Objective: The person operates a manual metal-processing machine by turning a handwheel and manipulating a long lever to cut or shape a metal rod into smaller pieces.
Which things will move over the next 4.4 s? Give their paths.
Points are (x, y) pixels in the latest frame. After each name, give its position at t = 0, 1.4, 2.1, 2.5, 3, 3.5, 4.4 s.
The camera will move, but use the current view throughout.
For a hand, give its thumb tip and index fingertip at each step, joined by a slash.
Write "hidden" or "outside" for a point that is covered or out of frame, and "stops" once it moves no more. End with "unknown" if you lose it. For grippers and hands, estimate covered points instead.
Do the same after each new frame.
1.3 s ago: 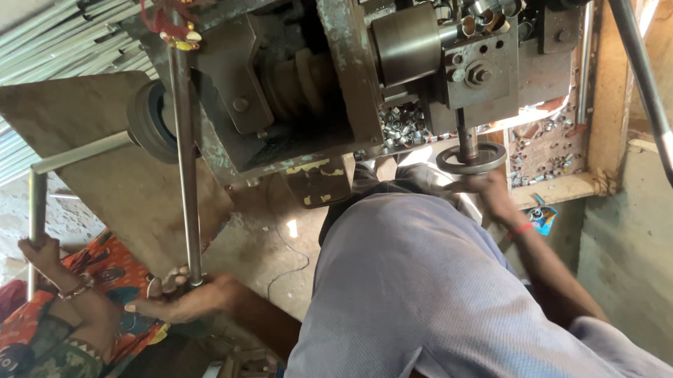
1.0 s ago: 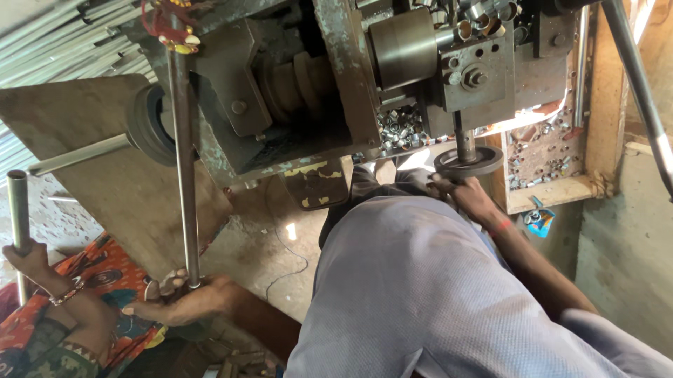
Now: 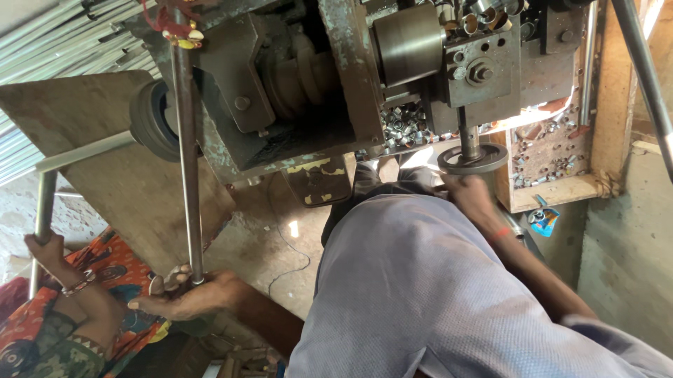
right hand: (445, 168)/(443, 173) (472, 152)/(463, 170) (528, 140)/(501, 165) (466, 155)/(462, 153) (453, 158)/(450, 156) (457, 162)/(455, 163) (537, 139)/(513, 137)

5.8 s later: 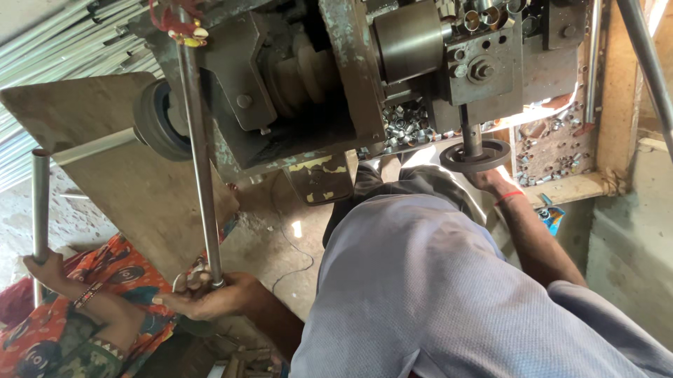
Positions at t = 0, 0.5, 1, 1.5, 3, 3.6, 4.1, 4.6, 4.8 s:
left hand: (187, 280)/(151, 297) (162, 302)/(187, 284) (132, 304)/(152, 276) (133, 304)/(161, 285) (141, 302)/(167, 283) (133, 301)/(163, 283) stops
right hand: (440, 157)/(429, 149) (439, 160)/(430, 152) (450, 172)/(445, 176) (465, 161)/(457, 177) (450, 177)/(446, 173) (477, 163)/(463, 167) (530, 142)/(491, 151) (543, 131)/(510, 132) (477, 151)/(472, 174)

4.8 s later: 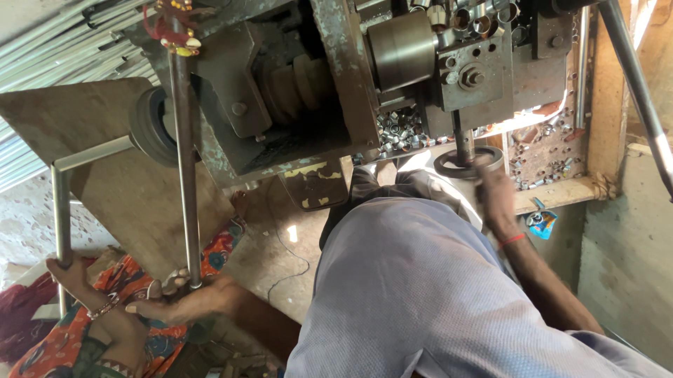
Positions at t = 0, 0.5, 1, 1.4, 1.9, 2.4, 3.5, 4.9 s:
right hand: (470, 156)/(465, 179) (455, 184)/(441, 185) (443, 178)/(435, 183) (447, 174)/(441, 177) (527, 134)/(488, 150) (443, 161)/(443, 181) (466, 167)/(457, 167) (440, 165)/(439, 166)

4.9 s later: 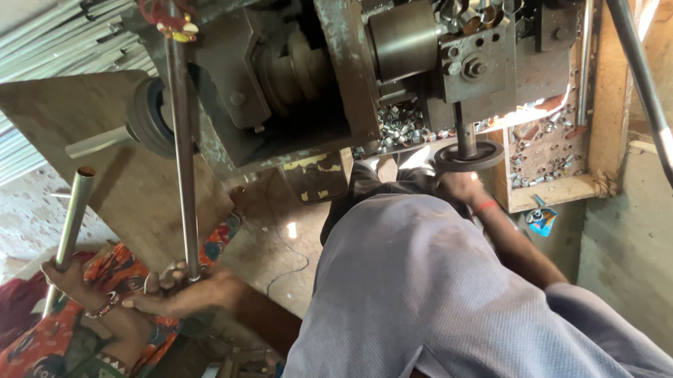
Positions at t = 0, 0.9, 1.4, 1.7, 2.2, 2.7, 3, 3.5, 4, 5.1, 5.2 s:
left hand: (125, 301)/(155, 283) (138, 306)/(169, 287) (125, 305)/(154, 280) (123, 305)/(155, 284) (124, 305)/(156, 282) (124, 304)/(157, 282) (128, 303)/(156, 280) (120, 304)/(156, 286) (123, 305)/(156, 282) stops
right hand: (441, 160)/(440, 161) (421, 170)/(421, 170) (459, 165)/(458, 158) (504, 144)/(483, 170) (531, 130)/(496, 137) (440, 151)/(442, 164) (453, 178)/(442, 181) (443, 172)/(440, 174) (471, 149)/(460, 170) (457, 158)/(450, 152) (479, 155)/(468, 163)

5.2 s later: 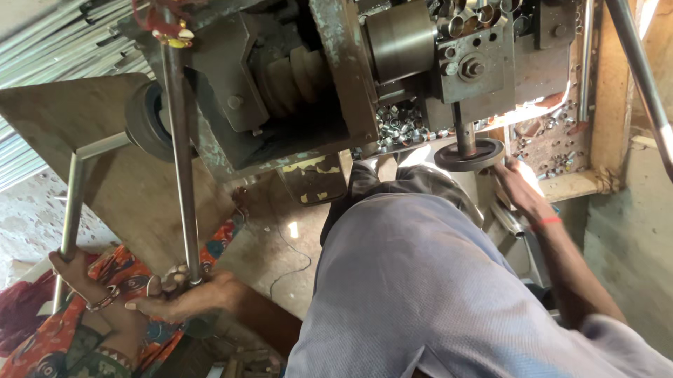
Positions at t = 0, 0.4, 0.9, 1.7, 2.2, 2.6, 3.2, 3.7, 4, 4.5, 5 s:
left hand: (128, 307)/(157, 284) (142, 307)/(168, 287) (129, 310)/(158, 285) (129, 310)/(159, 284) (125, 307)/(157, 284) (138, 307)/(166, 284) (126, 311)/(158, 285) (129, 308)/(159, 284) (129, 310)/(158, 283) (128, 306)/(158, 283) (142, 307)/(171, 288)
right hand: (479, 154)/(469, 161) (457, 157)/(460, 157) (465, 157)/(460, 156) (533, 126)/(486, 142) (457, 157)/(453, 157) (448, 159)/(446, 158) (461, 168)/(455, 166) (526, 129)/(484, 141) (533, 132)/(505, 138) (472, 153)/(460, 150) (454, 160)/(455, 156)

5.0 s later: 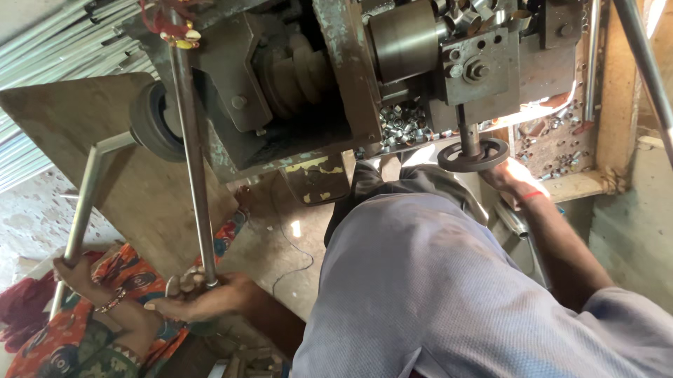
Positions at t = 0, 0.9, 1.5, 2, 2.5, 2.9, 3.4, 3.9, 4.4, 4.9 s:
left hand: (146, 305)/(175, 287) (136, 312)/(166, 283) (134, 310)/(164, 286) (135, 310)/(163, 284) (135, 311)/(162, 285) (134, 307)/(164, 283) (158, 312)/(175, 285) (133, 308)/(162, 285) stops
right hand: (457, 160)/(458, 156) (425, 169)/(421, 170) (447, 171)/(447, 178) (532, 135)/(502, 169) (516, 142)/(491, 172) (471, 154)/(466, 159) (459, 154)/(449, 151) (459, 165)/(455, 157) (535, 133)/(498, 162) (525, 137)/(495, 153)

